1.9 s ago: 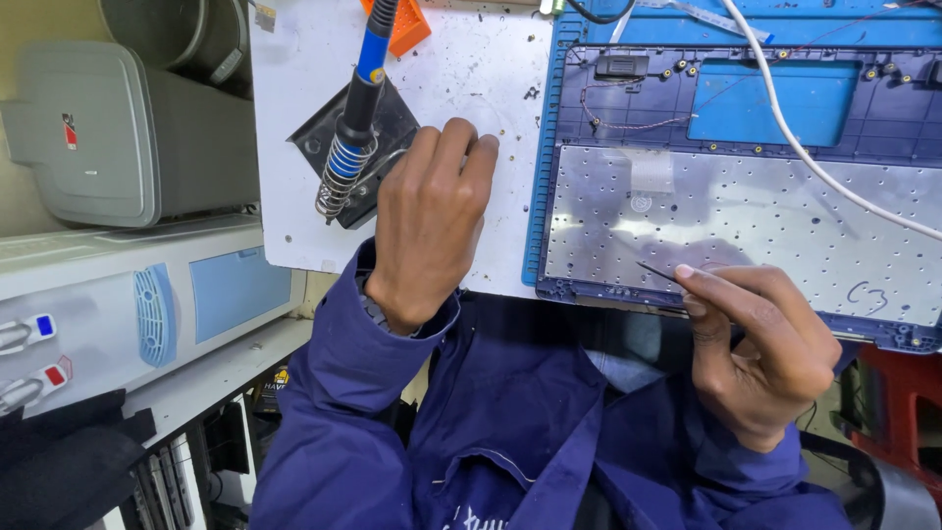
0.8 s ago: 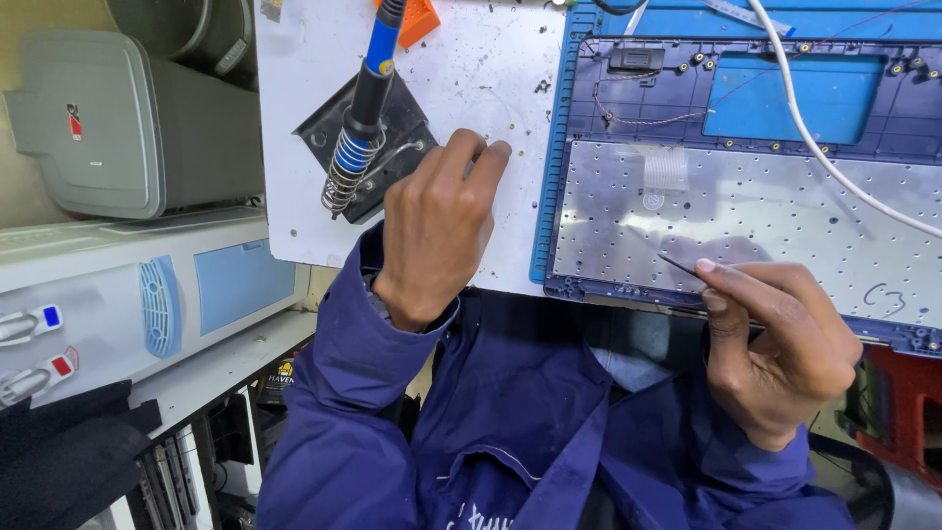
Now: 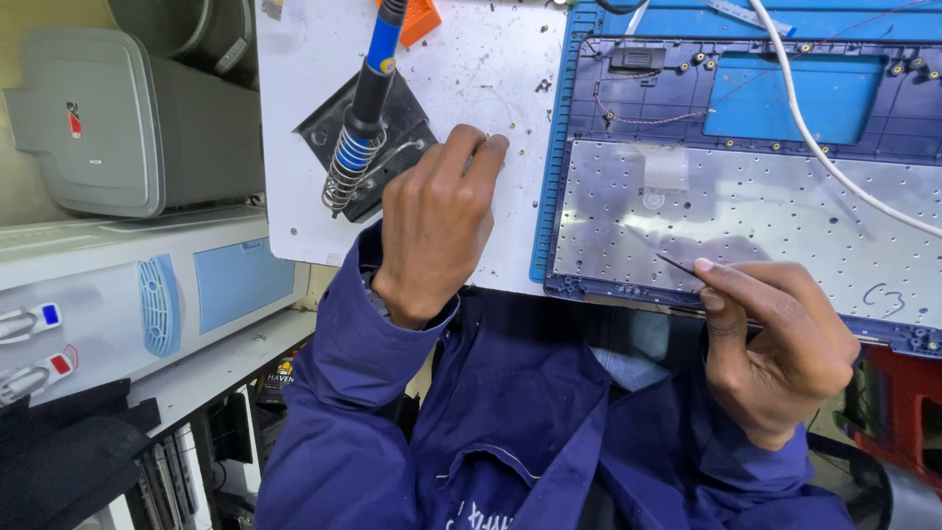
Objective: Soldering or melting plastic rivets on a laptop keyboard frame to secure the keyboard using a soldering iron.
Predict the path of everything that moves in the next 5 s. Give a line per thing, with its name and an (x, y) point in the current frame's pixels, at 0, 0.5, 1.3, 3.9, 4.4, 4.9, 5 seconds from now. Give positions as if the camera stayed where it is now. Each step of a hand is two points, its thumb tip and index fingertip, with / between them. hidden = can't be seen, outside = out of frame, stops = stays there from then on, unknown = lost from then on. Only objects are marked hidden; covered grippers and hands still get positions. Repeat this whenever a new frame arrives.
blue soldering iron: (368, 97) (368, 97) (368, 97) (368, 97) (372, 68) outside outside
left hand: (474, 152)/(496, 142) (473, 151)/(497, 139) (496, 143)/(516, 144) (381, 180)/(321, 99) (375, 81)/(370, 46) outside outside

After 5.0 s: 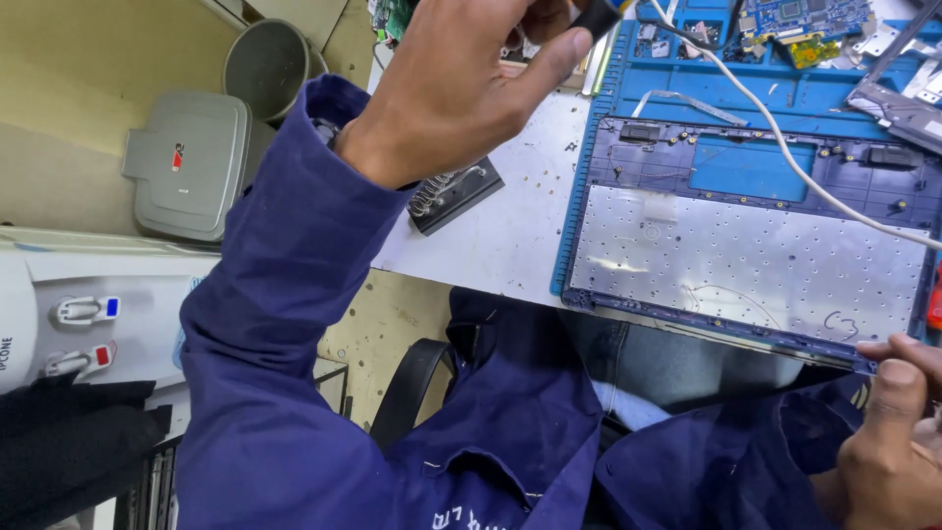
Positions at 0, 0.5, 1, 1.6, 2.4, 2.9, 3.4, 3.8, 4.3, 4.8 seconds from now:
blue soldering iron: (592, 21) (682, 325) (749, 346) (661, 342) (720, 343) (733, 336) (701, 333) (696, 338) (673, 334) (671, 331)
left hand: (580, 37)/(562, 34) (667, 326)/(701, 314) (610, 367)/(579, 241) (602, 343)/(598, 303) (581, 320)/(561, 273) (556, 269)/(553, 248) stops
right hand: (902, 361)/(891, 339) (672, 359)/(670, 276) (754, 357)/(725, 329) (658, 350)/(638, 328) (684, 339)/(692, 303) (686, 335)/(697, 297) (655, 326)/(666, 317) (658, 320)/(667, 320) (637, 315)/(644, 309) (635, 311)/(644, 307)

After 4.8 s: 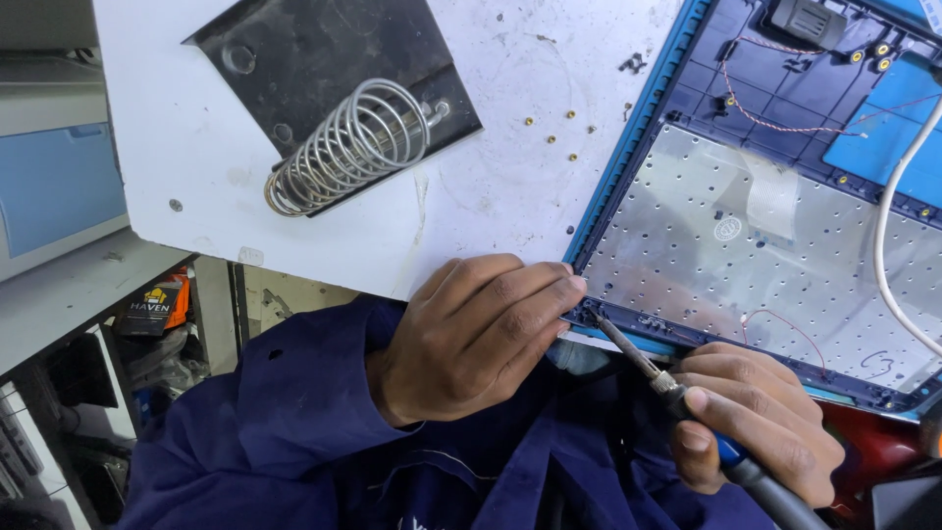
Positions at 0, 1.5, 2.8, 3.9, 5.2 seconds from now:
blue soldering iron: (740, 467) (740, 465) (734, 463) (744, 478) (766, 471)
left hand: (566, 304)/(579, 285) (563, 302)/(577, 283) (562, 303)/(575, 284) (704, 423)/(716, 400) (677, 425)/(681, 391)
right hand: (693, 426)/(697, 398) (694, 425)/(697, 395) (687, 420)/(692, 393) (670, 430)/(716, 437) (696, 438)/(724, 418)

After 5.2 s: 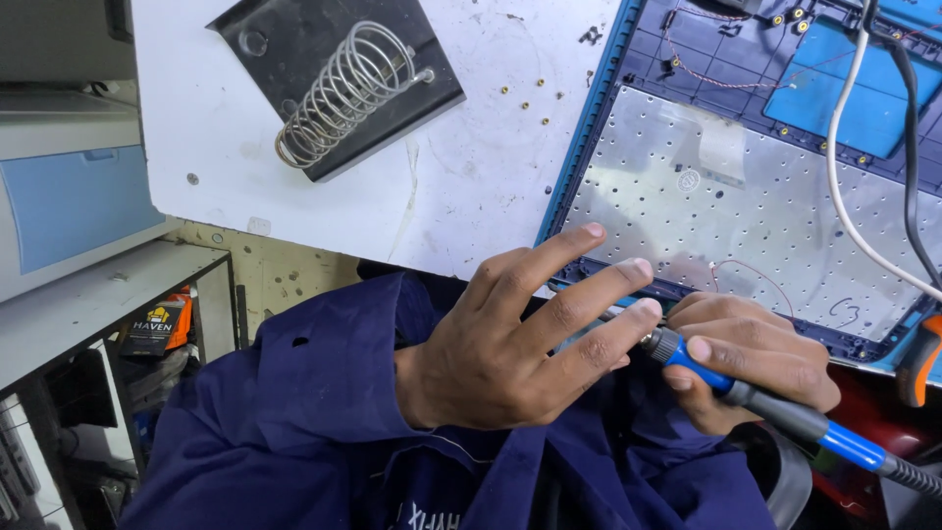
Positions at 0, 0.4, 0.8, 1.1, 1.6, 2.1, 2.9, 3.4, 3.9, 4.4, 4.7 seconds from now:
blue soldering iron: (739, 392) (736, 395) (730, 399) (733, 401) (735, 406) (743, 409) (760, 398) (845, 350) (834, 365) (744, 357) (740, 358)
left hand: (649, 340)/(650, 307) (656, 395)/(663, 316) (654, 384)/(661, 307) (654, 373)/(653, 340) (669, 384)/(653, 320) (669, 435)/(660, 370) (410, 465)/(382, 504) (593, 517)/(556, 484) outside/(527, 479) (591, 432)/(580, 426) (583, 417)/(574, 413)
right hand: (674, 370)/(698, 349) (668, 375)/(687, 350) (663, 380)/(683, 359) (667, 384)/(685, 360) (668, 382)/(686, 367) (671, 382)/(690, 372) (705, 363)/(728, 353) (817, 335)/(819, 308) (793, 341)/(797, 327) (696, 320)/(706, 323) (698, 317)/(699, 332)

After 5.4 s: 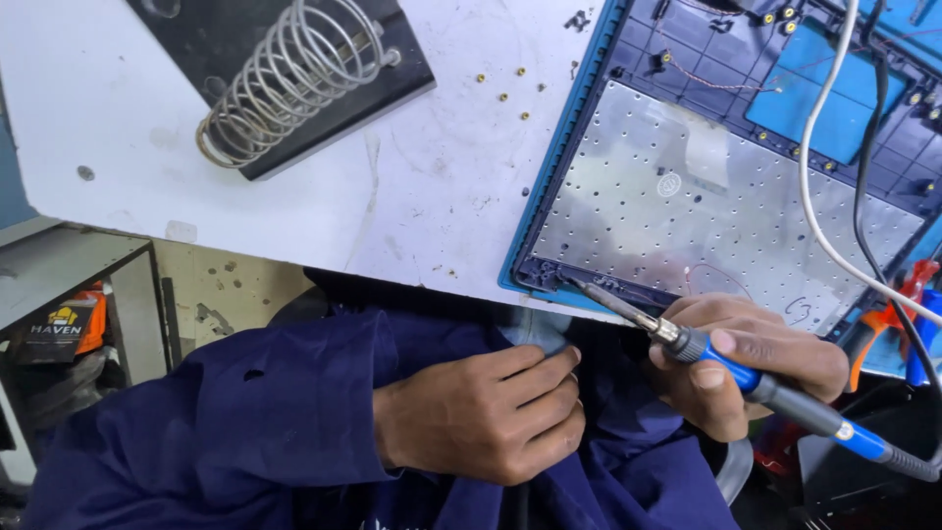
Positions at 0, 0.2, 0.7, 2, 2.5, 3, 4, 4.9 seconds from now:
blue soldering iron: (762, 387) (768, 392) (720, 382) (737, 387) (730, 388) (720, 389) stops
left hand: (578, 413)/(573, 408) (580, 413)/(576, 408) (580, 410)/(571, 406) (577, 417)/(598, 403) (585, 380)/(580, 354) (575, 370)/(572, 351) stops
right hand: (712, 361)/(722, 334) (719, 370)/(723, 336) (662, 349)/(677, 331) (681, 356)/(685, 333) (676, 359)/(688, 338) (668, 359)/(681, 337) (673, 357)/(681, 340) (670, 360)/(673, 337)

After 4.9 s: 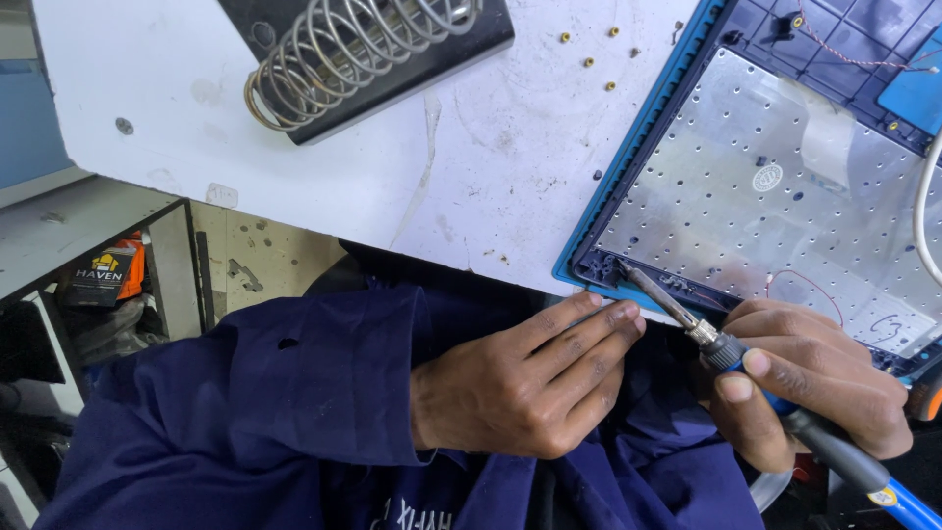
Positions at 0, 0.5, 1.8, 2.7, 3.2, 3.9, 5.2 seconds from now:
right hand: (733, 376)/(741, 352) (732, 378)/(741, 353) (733, 374)/(743, 354) (727, 376)/(746, 357) (723, 374)/(745, 359) (723, 376)/(749, 365) (706, 384)/(747, 387)

